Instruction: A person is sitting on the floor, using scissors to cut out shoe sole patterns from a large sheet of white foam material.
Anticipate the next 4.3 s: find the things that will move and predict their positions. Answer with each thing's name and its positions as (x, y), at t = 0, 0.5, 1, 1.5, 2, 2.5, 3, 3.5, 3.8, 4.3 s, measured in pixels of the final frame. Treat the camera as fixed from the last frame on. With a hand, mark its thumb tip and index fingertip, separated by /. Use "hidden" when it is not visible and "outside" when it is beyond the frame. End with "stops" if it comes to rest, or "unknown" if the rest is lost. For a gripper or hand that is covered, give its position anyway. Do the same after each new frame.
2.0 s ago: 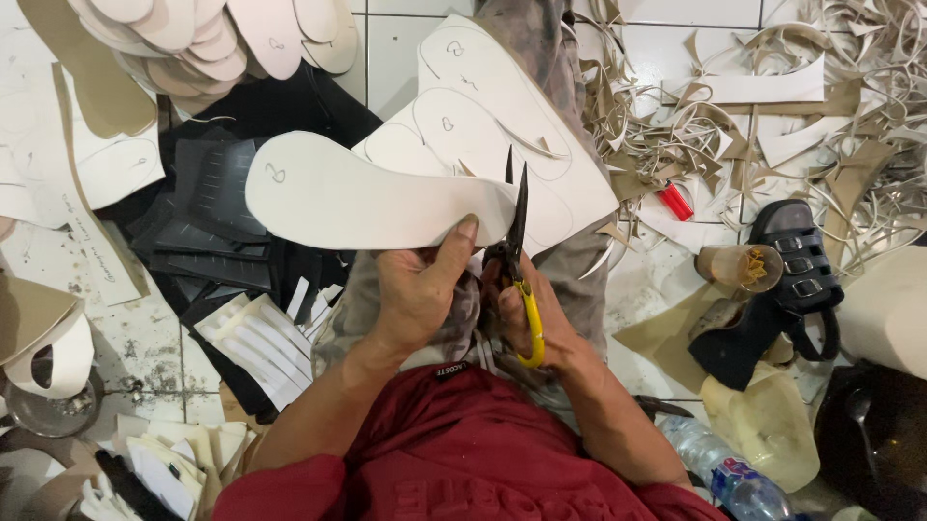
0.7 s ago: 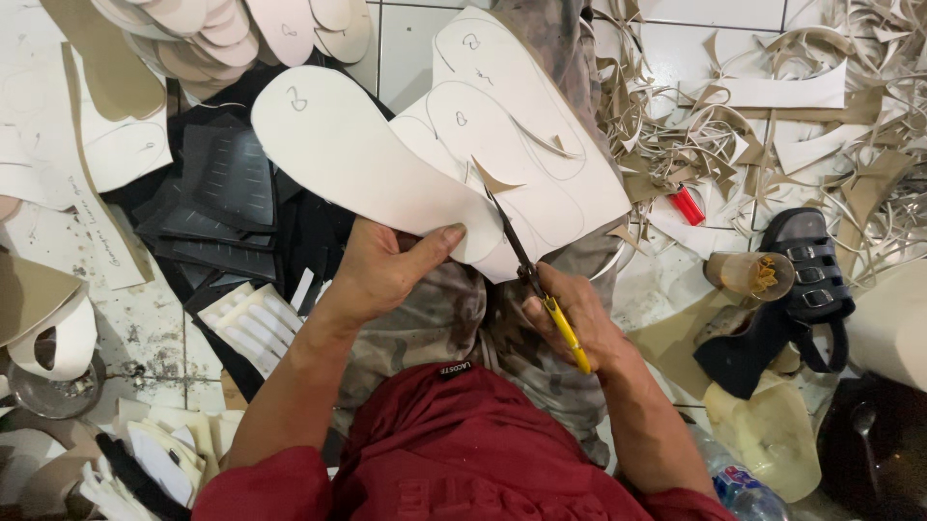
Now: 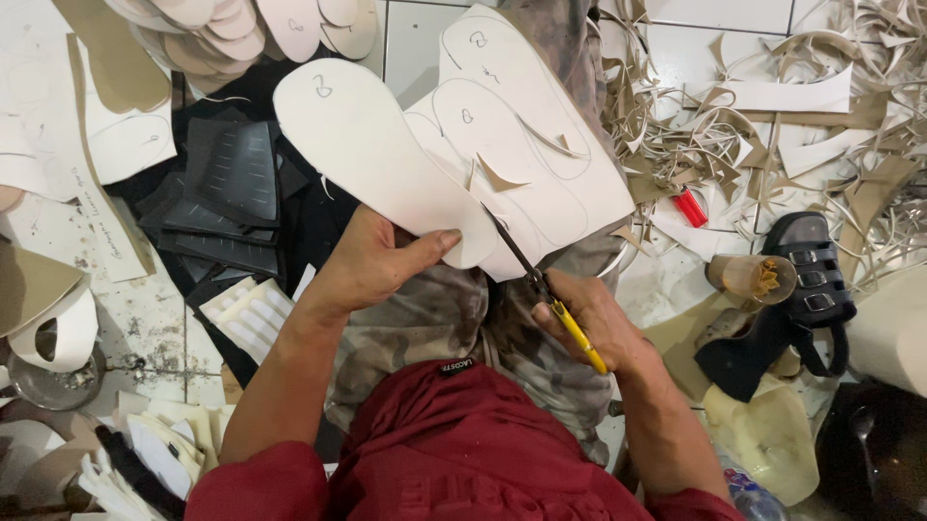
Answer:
yellow-handled scissors: (539, 282) (533, 279) (536, 283) (546, 265) (543, 259) (563, 251) (562, 255) (548, 260) (541, 264) (541, 253)
white foam sole cutout: (384, 162) (390, 165) (391, 165) (404, 181) (405, 162) outside outside stops
left hand: (455, 243)/(458, 186) (466, 252)/(470, 198) (466, 257)/(472, 203) (467, 275)/(475, 219) (409, 201)/(374, 153) outside (376, 205)/(367, 171) (442, 233)/(380, 174) (444, 233)/(389, 175) (429, 222)/(376, 166)
right hand: (538, 304)/(547, 309) (526, 310)/(529, 301) (538, 301)/(542, 309) (537, 281)/(533, 288) (515, 278)/(519, 283) (534, 265)/(536, 280) (532, 270)/(532, 282) (518, 275)/(518, 281) (507, 277)/(510, 288) (510, 267)/(512, 278)

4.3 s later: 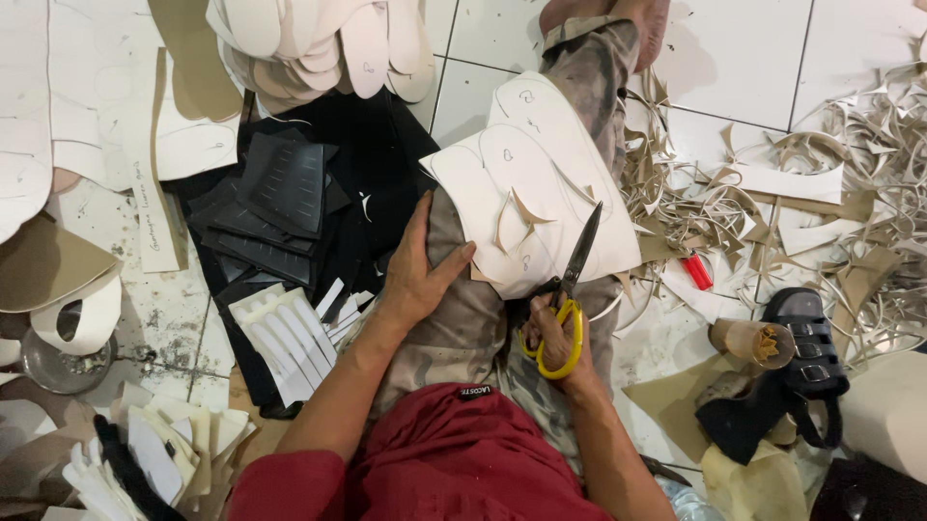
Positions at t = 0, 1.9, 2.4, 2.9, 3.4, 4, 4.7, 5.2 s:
yellow-handled scissors: (566, 292) (576, 286) (576, 284) (582, 295) (578, 291) (556, 322) (551, 336) (547, 337)
white foam sheet with traced outlines: (533, 188) (533, 188) (533, 188) (533, 188) (546, 180) (504, 168) (499, 159) (502, 151)
left hand: (474, 248)/(429, 194) (735, 365)/(777, 371) unknown
right hand: (536, 301)/(536, 312) (547, 294)/(547, 301) (546, 292)/(546, 303) (553, 297)/(552, 310) (550, 300)/(547, 311) (542, 340)/(532, 345) (549, 361)/(525, 347) (542, 357)/(528, 352)

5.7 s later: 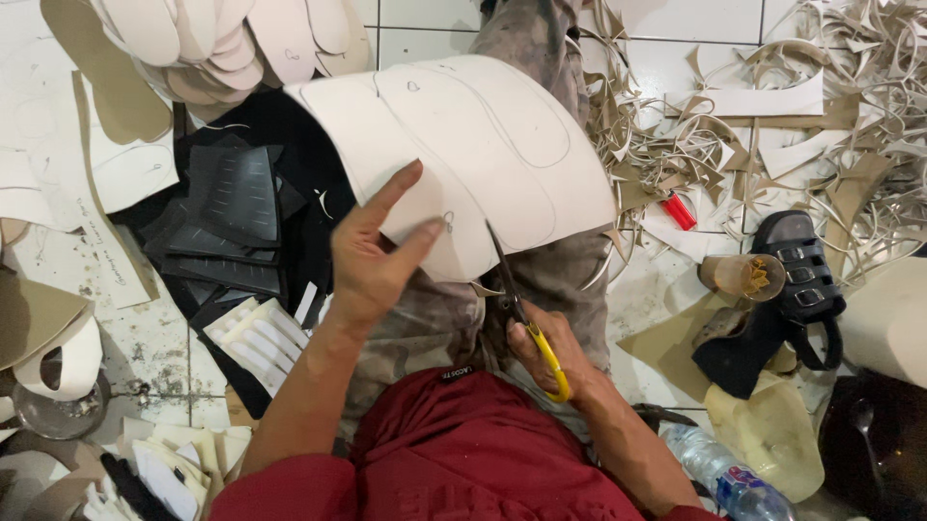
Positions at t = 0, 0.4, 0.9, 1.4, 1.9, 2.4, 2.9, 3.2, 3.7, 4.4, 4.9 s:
yellow-handled scissors: (519, 308) (517, 316) (521, 316) (514, 314) (519, 311) (507, 317) (504, 314) (508, 334) (525, 380) (492, 320) (465, 271)
white foam sheet with traced outlines: (456, 159) (463, 158) (462, 164) (452, 158) (473, 173) (463, 179) (466, 184) (461, 191) (455, 196) (440, 189) (447, 172)
left hand: (438, 224)/(414, 169) (431, 237)/(400, 155) (428, 242)/(402, 164) (434, 254)/(423, 177) (439, 262)/(434, 188) (423, 249)/(418, 171) (427, 257)/(420, 179) (429, 259)/(414, 181) (412, 251)/(383, 172) (412, 255)/(389, 188) (414, 262)/(397, 197)
right hand: (518, 325)/(513, 341) (514, 338)/(511, 336) (520, 330)/(521, 338) (519, 335)/(522, 339) (524, 324)/(529, 334) (505, 345)/(516, 337) (489, 332)/(496, 339) (484, 338)/(492, 345) (486, 363)/(489, 339) (477, 348)/(471, 311) (455, 319)/(438, 274)

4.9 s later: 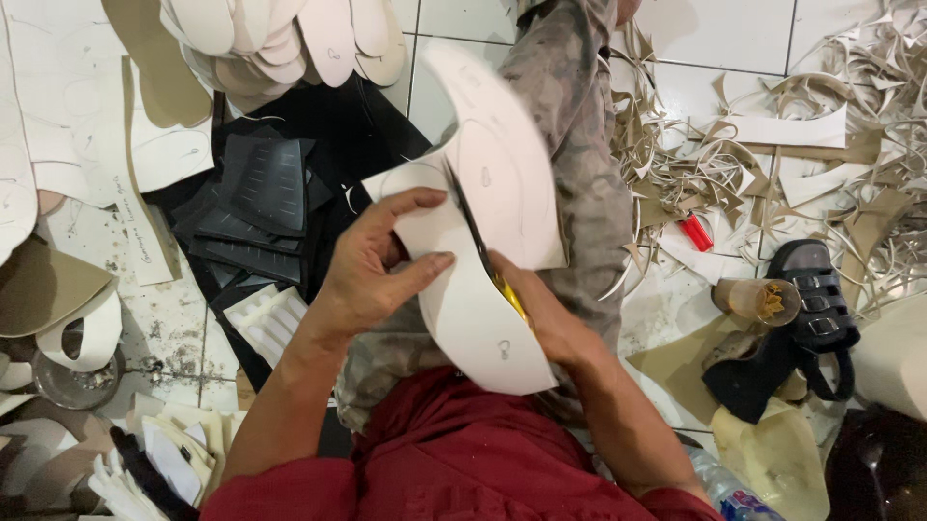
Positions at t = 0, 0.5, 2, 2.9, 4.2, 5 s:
yellow-handled scissors: (492, 269) (461, 263) (508, 284) (517, 276) (539, 289) (545, 275)
white foam sole cutout: hidden (401, 265) (473, 282) (468, 272) (426, 297) (468, 218)
left hand: (445, 256)/(435, 192) (400, 232)/(387, 194) (479, 254)/(469, 204) (486, 260)/(487, 218) (454, 272)/(476, 240) (471, 231)/(462, 183)
right hand: (480, 314)/(464, 271) (456, 279)/(458, 290) (494, 287)/(482, 290) (507, 287)/(486, 259) (531, 304)/(548, 312) (538, 285)/(527, 308)

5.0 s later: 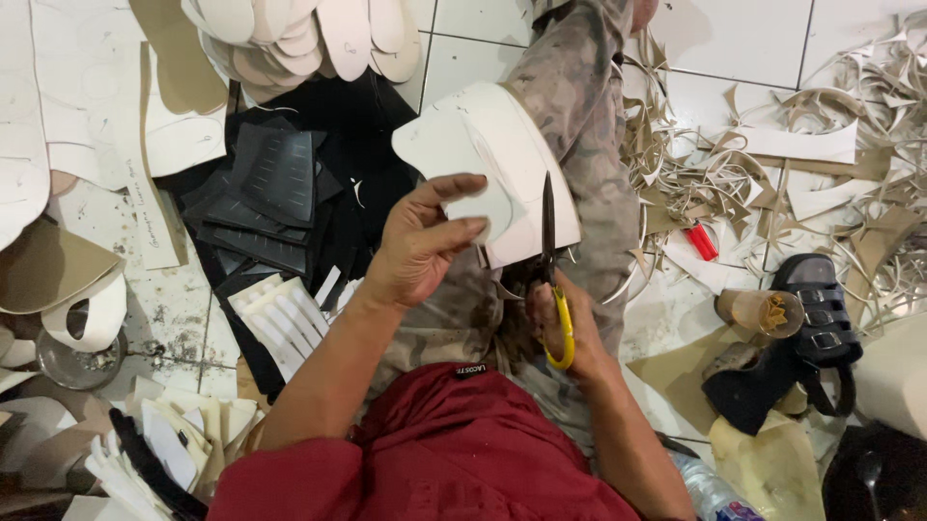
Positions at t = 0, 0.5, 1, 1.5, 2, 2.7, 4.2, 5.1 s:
yellow-handled scissors: (550, 275) (544, 268) (548, 271) (553, 280) (551, 290) (543, 293) (552, 316) (548, 280)
white foam sole cutout: (478, 214) (452, 183) (452, 179) (439, 157) (442, 151) (438, 142) (478, 194) (502, 220)
left hand: (480, 227)/(473, 179) (533, 228)/(502, 186) (537, 233)/(507, 189) (522, 235)/(504, 169) (505, 241)/(508, 168) (497, 233)/(494, 155) (491, 226)/(479, 153) (511, 248)/(512, 179)
right hand: (543, 284)/(531, 307) (527, 291)/(501, 235) (538, 286)/(513, 264) (545, 291)/(533, 304) (549, 307)/(550, 317) (540, 310)/(540, 315) (527, 321)/(521, 299) (533, 294)/(516, 289)

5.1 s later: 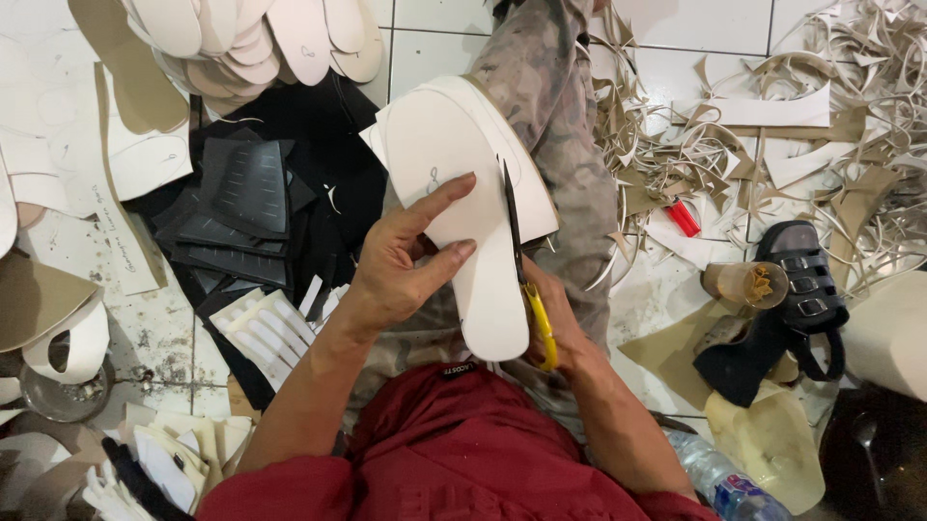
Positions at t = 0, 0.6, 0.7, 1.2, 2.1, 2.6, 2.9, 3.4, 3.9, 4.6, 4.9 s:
yellow-handled scissors: (523, 275) (525, 268) (527, 269) (527, 270) (530, 264) (540, 279) (545, 281) (526, 274) (524, 266) (533, 277) (532, 279)
white foam sole cutout: (463, 220) (468, 250) (468, 247) (459, 246) (449, 267) (430, 274) (420, 246) (419, 191) (387, 195) (383, 173) (383, 171)
left hand: (476, 248)/(470, 178) (473, 251)/(468, 190) (474, 250)/(471, 190) (461, 244)/(462, 192) (469, 256)/(481, 210) (454, 267)/(474, 224) (424, 226)/(401, 150) (454, 223)/(425, 165) (486, 239)/(461, 195) (478, 238)/(457, 174) (467, 236)/(452, 173)
right hand: (508, 290)/(492, 287) (523, 288)/(495, 268) (526, 280)/(497, 260) (524, 280)/(521, 298) (527, 282)/(524, 294) (536, 296)/(546, 304) (538, 291)/(558, 306) (517, 291)/(498, 298) (521, 289)/(496, 292) (530, 292)/(527, 304) (533, 294)/(533, 307)

